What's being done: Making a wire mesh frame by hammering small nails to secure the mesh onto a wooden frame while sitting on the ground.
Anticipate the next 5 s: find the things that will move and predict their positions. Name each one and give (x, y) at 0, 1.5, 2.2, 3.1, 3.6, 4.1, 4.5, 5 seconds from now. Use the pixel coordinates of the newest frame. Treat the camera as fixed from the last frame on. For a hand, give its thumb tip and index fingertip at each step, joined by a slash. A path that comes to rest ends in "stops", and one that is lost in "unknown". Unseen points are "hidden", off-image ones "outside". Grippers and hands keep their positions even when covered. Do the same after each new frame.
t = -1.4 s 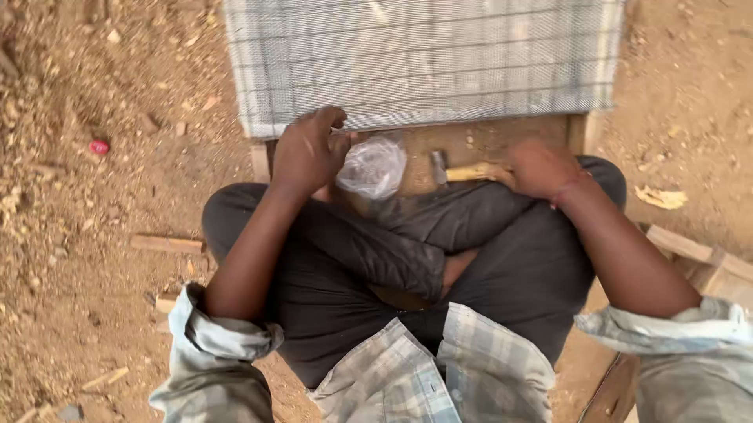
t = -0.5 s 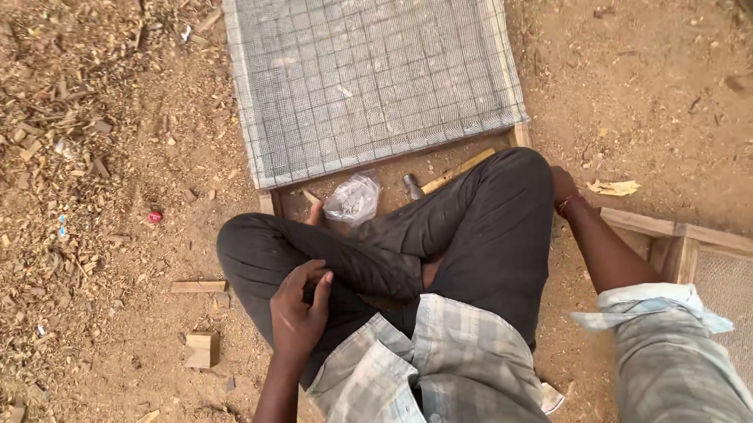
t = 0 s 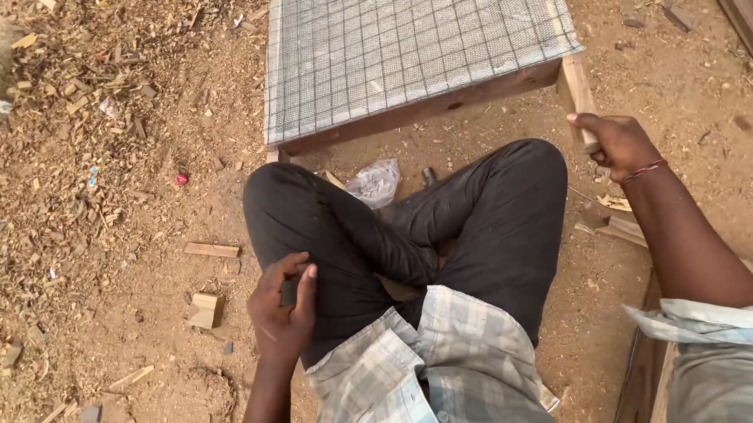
wooden frame with wire mesh: (412, 59) (314, 45) (500, 41) (464, 95) stops
wooden-handled hammer: (431, 177) (431, 177) (431, 177) (431, 177) (451, 153) (433, 79) (436, 95) (432, 84)
left hand: (307, 266)/(298, 257) (334, 262)/(312, 272) (340, 244)/(327, 229) (373, 202)/(373, 200) (383, 191)/(384, 191) (384, 169)/(389, 168) (383, 98)/(390, 100) (393, 96)/(399, 107)
right hand: (573, 121)/(581, 136) outside/(408, 13) (592, 119)/(569, 97) (491, 170)/(490, 172) (475, 181)/(475, 162) (453, 134)/(463, 117) (458, 147)/(468, 123) (456, 140)/(466, 119)

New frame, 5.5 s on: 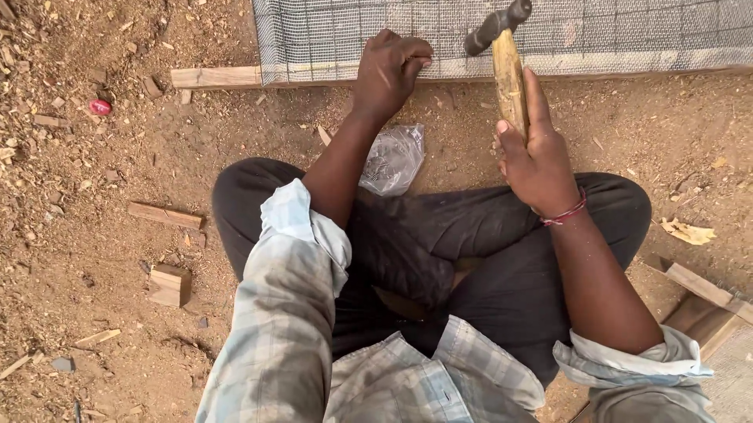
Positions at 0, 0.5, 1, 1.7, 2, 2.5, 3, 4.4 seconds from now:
wooden-handled hammer: (507, 71) (469, 68) (473, 48) (595, 16) (485, 45) (488, 37) (458, 63) (467, 99)
left hand: (426, 54)/(427, 57) (428, 62)/(410, 42) (403, 63)/(401, 42) (410, 65)/(384, 6) (394, 65)/(344, 14) (397, 65)/(342, 10) (403, 65)/(346, 10) (399, 73)/(343, 12)
right hand: (499, 126)/(530, 71) (484, 114)/(486, 54) (491, 97)/(499, 32) (579, 60)/outside (498, 93)/(508, 29) (508, 76)/(507, 12) (470, 103)/(485, 42) (471, 140)/(486, 125)

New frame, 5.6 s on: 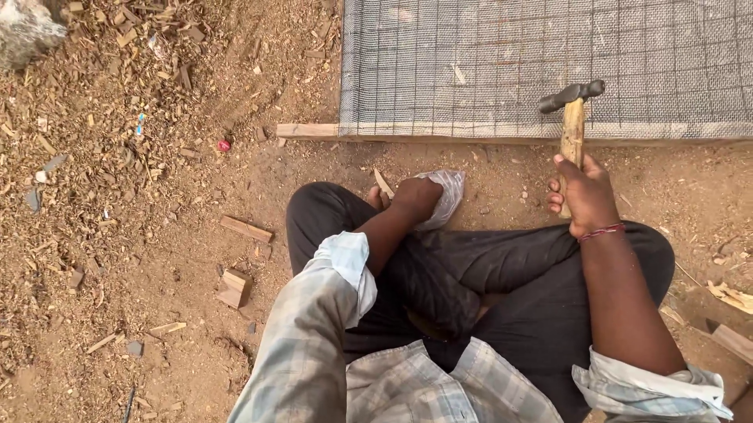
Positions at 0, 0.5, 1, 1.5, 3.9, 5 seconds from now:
wooden-handled hammer: (573, 135) (611, 129) (633, 134) (621, 119) (673, 143) (646, 134)
left hand: (425, 202)/(428, 199) (435, 180)/(441, 180) (530, 97)/(532, 102) (542, 106)/(544, 103) (573, 46)/(569, 52) (544, 102)/(547, 102)
right hand: (556, 157)/(556, 158) (590, 160)/(592, 166) (615, 152)/(606, 158) (600, 140)/(598, 148) (648, 179)/(682, 154) (624, 172)/(660, 143)

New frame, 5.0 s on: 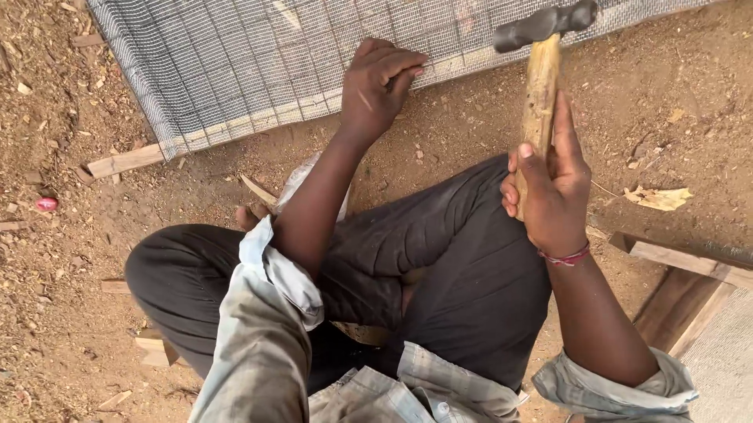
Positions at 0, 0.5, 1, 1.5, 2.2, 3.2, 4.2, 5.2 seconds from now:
wooden frame with wire mesh: (412, 33) (412, 33) (412, 33) (412, 33) (412, 33) (412, 33) (402, 51) (383, 66)
wooden-handled hammer: (540, 88) (455, 80) (444, 100) (486, 79) (494, 60) (486, 67) (533, 182) (533, 182)
left hand: (418, 61)/(421, 60) (418, 71)/(408, 57) (411, 72)/(394, 45) (397, 75)/(392, 32) (398, 77)/(389, 32) (387, 59)/(378, 41) (391, 103)/(390, 42) (302, 178)/(306, 166)
right hand: (525, 146)/(560, 92) (470, 144)/(481, 78) (467, 150)/(477, 92) (525, 115)/(543, 59) (510, 111)/(517, 51) (514, 123)/(523, 67) (662, 49)/outside (539, 129)/(552, 100)

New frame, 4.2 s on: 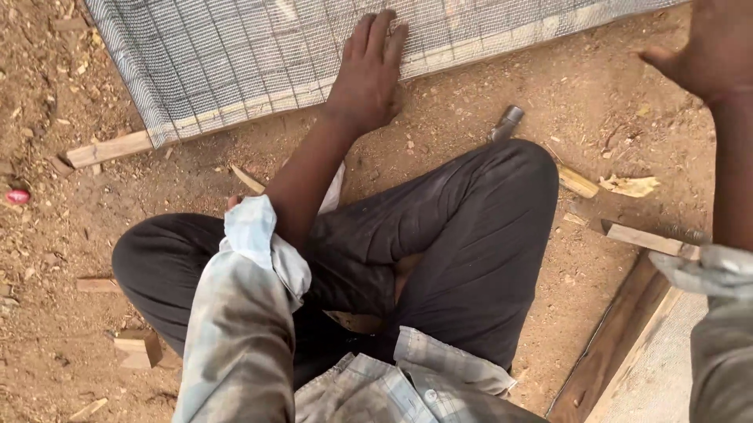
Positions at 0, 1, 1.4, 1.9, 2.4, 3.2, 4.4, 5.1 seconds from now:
wooden frame with wire mesh: (412, 41) (401, 58) (431, 93) stops
wooden-handled hammer: (553, 167) (553, 167) (553, 167) (563, 186) (511, 149) (522, 103) (473, 105) (486, 118)
left hand: (398, 93)/(402, 31) (306, 164)/(310, 152) (325, 188)/(327, 189) (325, 193)/(326, 194) (323, 193)/(322, 192) (426, 73)/(431, 68) (429, 85)/(423, 80) (408, 92)/(404, 83)
right hand: (645, 55)/(693, 0) (535, 124)/(550, 96) (568, 180)/(578, 173) (577, 190)/(582, 182) (502, 178)/(537, 121) (491, 155)/(522, 106) (477, 152)/(500, 100) (484, 172)/(521, 132)

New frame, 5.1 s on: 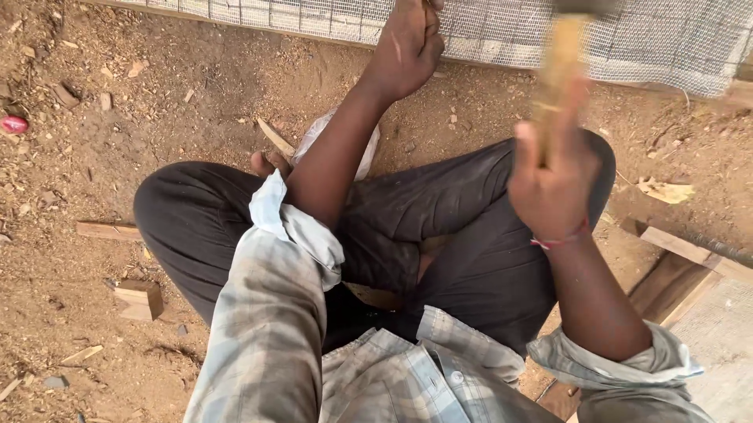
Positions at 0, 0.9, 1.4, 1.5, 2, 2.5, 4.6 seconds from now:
wooden-handled hammer: (562, 61) (637, 41) (693, 35) (573, 37) (582, 45) (648, 47) (471, 114)
left hand: (437, 31)/(433, 20) (453, 28)/(431, 38) (448, 20)/(431, 38) (447, 18)/(430, 40) (442, 12)/(428, 34) (438, 12)/(418, 36) (359, 156)/(364, 158)
right hand: (523, 131)/(576, 84) (602, 101)/(678, 24) (589, 73)/(604, 14) (565, 77)/(568, 33) (590, 92)/(580, 92) (535, 100)/(546, 32) (580, 85)/(596, 15)

